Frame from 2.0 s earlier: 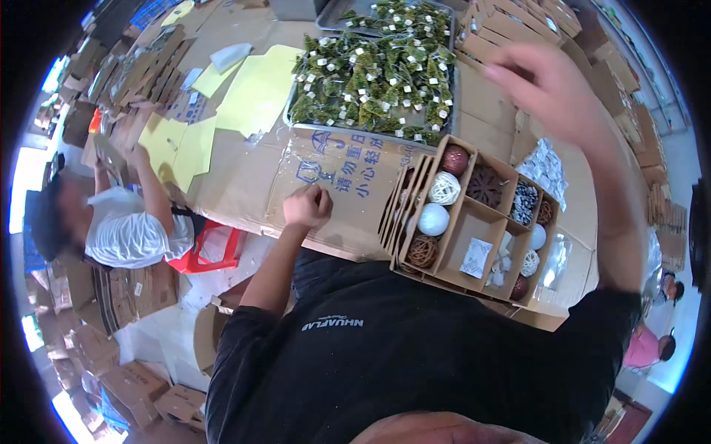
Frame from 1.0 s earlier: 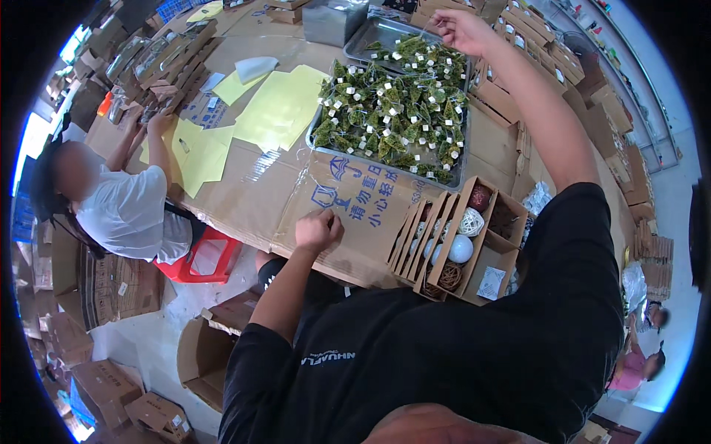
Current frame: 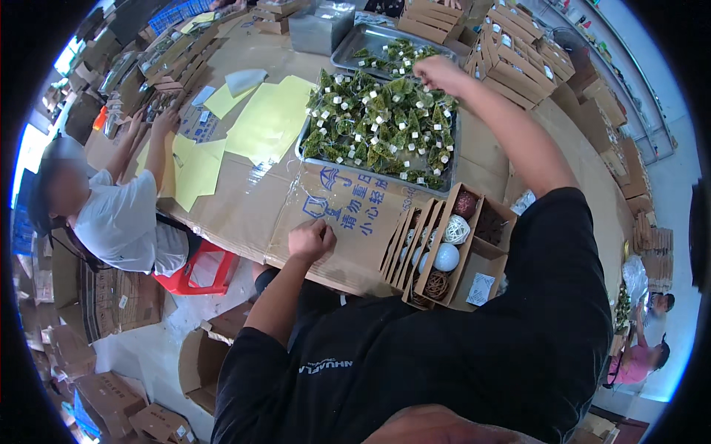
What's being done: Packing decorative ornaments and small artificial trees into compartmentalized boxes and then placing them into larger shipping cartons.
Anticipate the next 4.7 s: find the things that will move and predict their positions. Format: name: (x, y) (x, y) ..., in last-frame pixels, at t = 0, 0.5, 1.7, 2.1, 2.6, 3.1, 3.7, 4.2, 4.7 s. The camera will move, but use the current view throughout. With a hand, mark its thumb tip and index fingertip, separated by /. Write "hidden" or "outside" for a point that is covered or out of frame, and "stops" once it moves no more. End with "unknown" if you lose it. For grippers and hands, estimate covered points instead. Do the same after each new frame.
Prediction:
pair of miniature green trees: hidden (454, 78) (499, 232) (530, 228) (507, 232) (488, 287) (482, 273) (475, 271) (475, 271)
left hand: (331, 226)/(323, 230) (368, 155)/(347, 135) (516, 148)/(533, 175) (518, 210)/(539, 165) (498, 243)/(517, 187) (449, 319)/(478, 289) (447, 299)/(472, 277) (440, 291)/(470, 272) (442, 290)/(471, 272)
right hand: (417, 70)/(422, 76) (448, 11)/(453, 25) (495, 248)/(519, 227) (533, 258)/(551, 225) (513, 199)/(506, 198) (475, 258)/(471, 251) (521, 320)/(525, 293) (483, 318)/(505, 295) (483, 315)/(505, 292)

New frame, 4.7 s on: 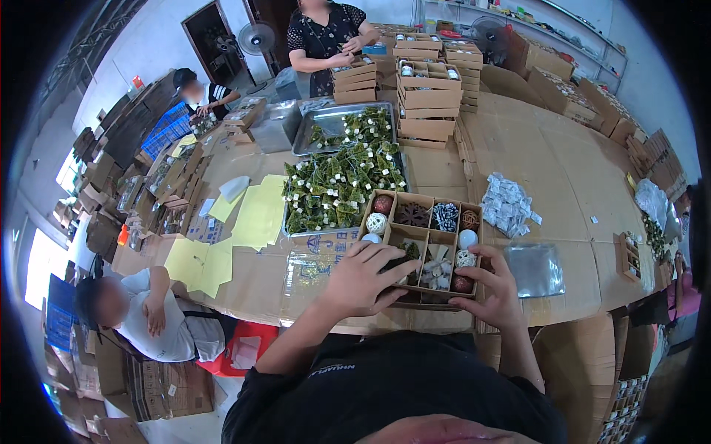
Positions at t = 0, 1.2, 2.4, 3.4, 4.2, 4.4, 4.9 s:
pair of miniature green trees: hidden hidden hidden (307, 129) (359, 176) (376, 173) (403, 263)
left hand: (401, 292)/(415, 266) (304, 283)/(283, 273) (305, 286)/(285, 277) (305, 284)/(285, 273) (343, 175)/(344, 165) (339, 167)/(311, 152) (427, 272)/(439, 252)
right hand: (454, 302)/(460, 272) (366, 136)/(385, 137) (327, 168)/(334, 168) (310, 99)/(320, 103) (354, 113)/(350, 115) (373, 105)/(370, 107) (436, 213)/(396, 161)

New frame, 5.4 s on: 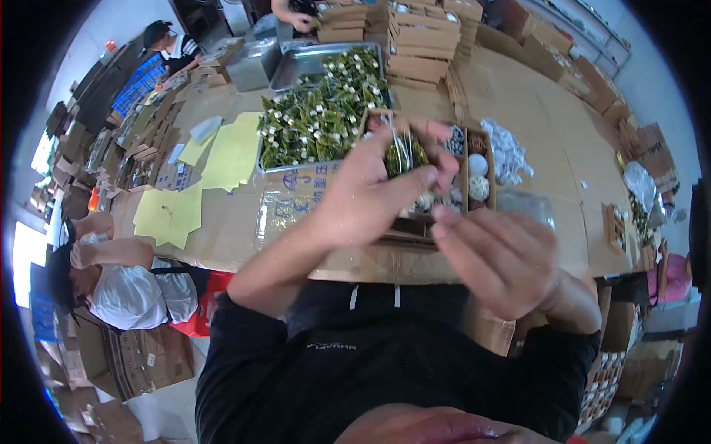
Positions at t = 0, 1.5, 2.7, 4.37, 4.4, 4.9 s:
compartmented cardboard ornament box: (433, 166) (433, 166) (433, 166) (415, 171) (415, 170) (421, 171)
pair of miniature green trees: (403, 158) (416, 203) (416, 203) (405, 179) stops
clear plastic sheet: (526, 208) (528, 220) (555, 207) (419, 174) stops
left hand: (436, 178)/(451, 134) (394, 254)/(427, 174) (414, 225)/(433, 142) (352, 147)/(348, 157) (354, 146)/(348, 159) (366, 145)/(342, 183)
right hand: (465, 245)/(450, 229) (528, 213)/(533, 214) (587, 201)/(583, 200) (487, 157)/(481, 148) (487, 156)/(481, 148) (490, 153)/(476, 155)

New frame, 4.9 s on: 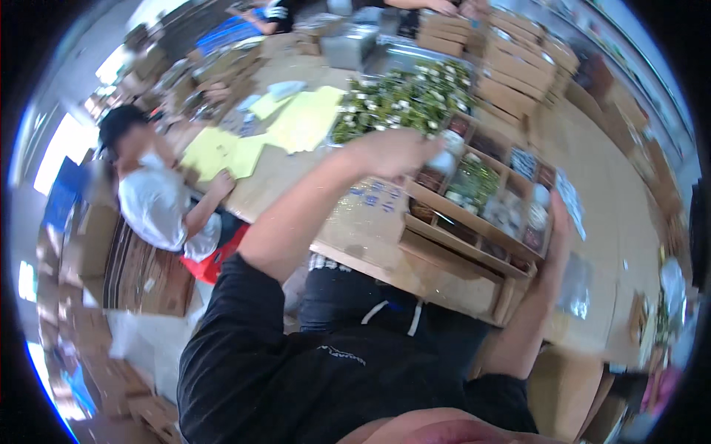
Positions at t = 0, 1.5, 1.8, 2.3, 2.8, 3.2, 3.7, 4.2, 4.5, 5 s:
compartmented cardboard ornament box: (489, 186) (260, 146) (260, 146) hidden hidden hidden hidden hidden hidden hidden
pair of miniature green trees: hidden hidden hidden hidden (455, 107) (464, 96) (469, 125) (480, 101) (485, 102) (467, 194)
left hand: (445, 142)/(409, 172) (351, 204)/(341, 215) (372, 221)/(364, 229) (370, 220)/(365, 229) (368, 220)/(362, 228) (366, 222)/(360, 229) (365, 220)/(357, 228) (384, 118)/(385, 126) (496, 110)/(471, 107) (450, 144)/(484, 169)
right hand: (556, 191)/(542, 190) (596, 237)/(589, 237) (528, 122)/(527, 121) (474, 120)/(473, 115) (463, 101)/(468, 104) (473, 64)/(475, 69) (468, 97)/(472, 101) (487, 53)/(487, 66) (503, 40)/(501, 55) (527, 214)/(524, 204)

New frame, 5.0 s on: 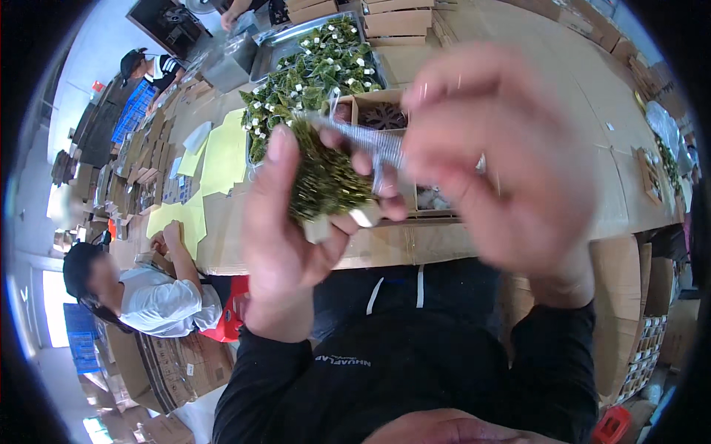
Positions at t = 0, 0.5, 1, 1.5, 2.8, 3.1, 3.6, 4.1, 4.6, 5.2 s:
pair of miniature green trees: (328, 183) (395, 198) (393, 154) (395, 181) (381, 176) stops
pair of miniature green trees: hidden hidden hidden hidden hidden hidden hidden hidden (368, 76) (345, 73)
left hand: (275, 137)/(346, 130) (406, 184)/(354, 117) (421, 222)/(404, 171) (421, 219)/(407, 175) (293, 221)/(274, 197) (332, 233)/(327, 236) (331, 235)/(327, 246) (331, 245)/(324, 241) (331, 241)/(324, 248) (332, 233)/(327, 245)
right hand: (428, 160)/(416, 148) (415, 206)/(413, 179) (388, 127)/(400, 130) (393, 145)/(399, 150) (461, 59)/(461, 61) (423, 62)/(426, 70) (385, 90)/(386, 89) (368, 99)/(373, 99) (350, 44)/(354, 52) (321, 82)/(334, 84)

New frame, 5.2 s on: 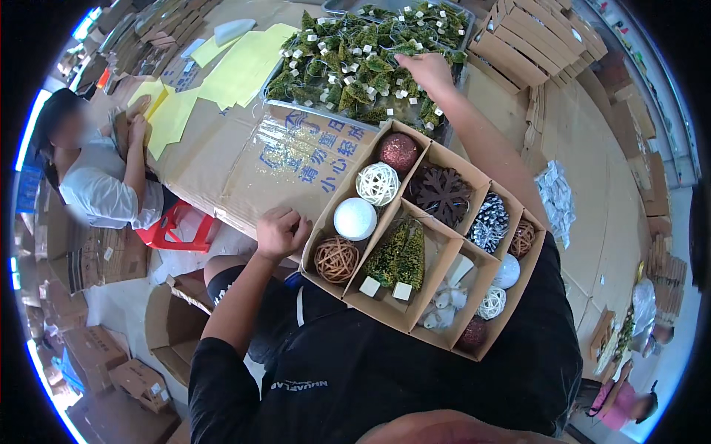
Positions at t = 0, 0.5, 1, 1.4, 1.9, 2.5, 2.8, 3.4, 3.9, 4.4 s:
pair of miniature green trees: (426, 73) (408, 56) (494, 86) (477, 161) (501, 336) (324, 405) (262, 386) (355, 331) (460, 295) (460, 281)
left hand: (304, 217)/(293, 226) (302, 216)/(291, 223) (298, 115)/(298, 88) (487, 203)/(489, 68) (471, 314)/(519, 133) (394, 368)/(416, 338) (222, 330)/(274, 341) (350, 345)/(360, 318) (448, 288)/(555, 245) (446, 273)/(565, 234)
right hand: (392, 59)/(402, 68) (420, 20)/(417, 26) outside (588, 107)/(571, 111) (610, 220)/(585, 219) unknown

